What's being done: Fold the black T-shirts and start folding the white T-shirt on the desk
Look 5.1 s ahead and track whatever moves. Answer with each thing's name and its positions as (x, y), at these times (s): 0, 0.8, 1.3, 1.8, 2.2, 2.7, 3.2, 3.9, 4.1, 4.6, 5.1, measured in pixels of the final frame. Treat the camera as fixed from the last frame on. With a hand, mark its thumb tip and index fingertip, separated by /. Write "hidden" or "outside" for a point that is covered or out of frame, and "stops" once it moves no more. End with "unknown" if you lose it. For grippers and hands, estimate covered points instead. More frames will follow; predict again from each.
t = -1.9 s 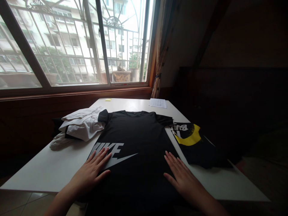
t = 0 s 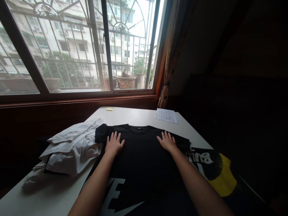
black Nike T-shirt: (141, 189) (141, 189) (141, 189) (141, 190) (142, 190) (143, 188) (142, 190) (140, 195) (140, 195) (140, 194) (140, 193)
right hand: (158, 136)/(163, 132) (163, 134)/(168, 131) (181, 139)/(188, 137) (180, 140)/(187, 133) (181, 142)/(185, 133) (172, 137)/(163, 130) (168, 155)/(166, 144) (174, 170)/(170, 156) (175, 170)/(171, 155) (175, 170)/(171, 156) (177, 171)/(170, 159)

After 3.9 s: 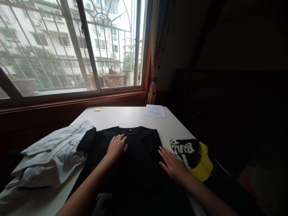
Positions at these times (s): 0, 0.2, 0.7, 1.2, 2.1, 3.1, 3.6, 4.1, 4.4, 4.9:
black Nike T-shirt: (130, 192) (130, 192) (130, 191) (130, 190) (131, 180) (132, 185) (135, 193) (132, 197) stops
left hand: (126, 145)/(127, 137) (143, 141)/(141, 135) (140, 139)/(141, 138) (155, 143)/(157, 137) unknown
right hand: (160, 163)/(157, 150) (161, 163)/(158, 150) (161, 163)/(158, 150) (163, 164)/(157, 153) (165, 173)/(155, 164) (166, 164)/(158, 158) (167, 162)/(161, 159) (168, 162)/(161, 159) (168, 162)/(161, 158) (164, 154)/(164, 157)

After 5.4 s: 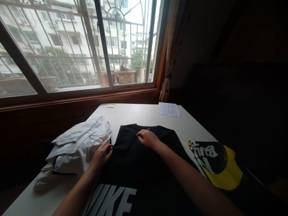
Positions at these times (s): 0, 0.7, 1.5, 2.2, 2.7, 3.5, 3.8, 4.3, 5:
black Nike T-shirt: (151, 192) (148, 189) (149, 187) (149, 186) (148, 187) (152, 189) (150, 177) (149, 169) (149, 171)
left hand: (112, 150)/(114, 148) (110, 150)/(114, 145) (108, 152)/(116, 146) (111, 158)/(121, 153) (114, 159)/(121, 153) (127, 158)/(129, 145) (128, 149)/(131, 138) (130, 144)/(131, 134) (131, 144)/(131, 136)
right hand: (139, 137)/(136, 137) (125, 129)/(124, 124) (121, 134)/(118, 131) (120, 132)/(120, 126) (134, 134)/(131, 128) (167, 142)/(168, 134) (166, 136)/(167, 129) (164, 132)/(165, 126) (161, 136)/(160, 129)

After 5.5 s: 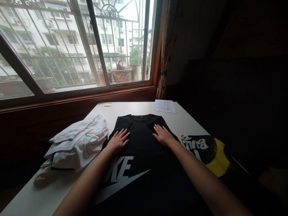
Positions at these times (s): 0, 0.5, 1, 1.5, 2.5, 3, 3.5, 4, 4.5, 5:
left hand: (128, 141)/(130, 133) (132, 168)/(133, 152) (120, 182)/(122, 163) outside/(111, 192) outside/(100, 195) (94, 212)/(100, 194) (93, 213)/(101, 196) (86, 215)/(98, 200) outside/(96, 202) outside/(95, 201)
right hand: (153, 134)/(153, 127) (156, 164)/(154, 148) (174, 186)/(170, 164) (191, 209)/(185, 183) (192, 208)/(185, 183) (191, 207)/(184, 184) (194, 204)/(185, 185) outside/(208, 194) outside/(212, 210) outside

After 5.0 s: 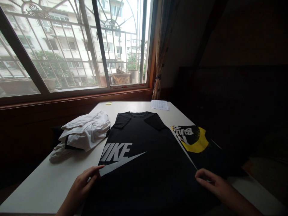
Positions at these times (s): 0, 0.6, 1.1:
right hand: (196, 178)/(197, 181) (195, 171)/(197, 180) (196, 177)/(197, 177)

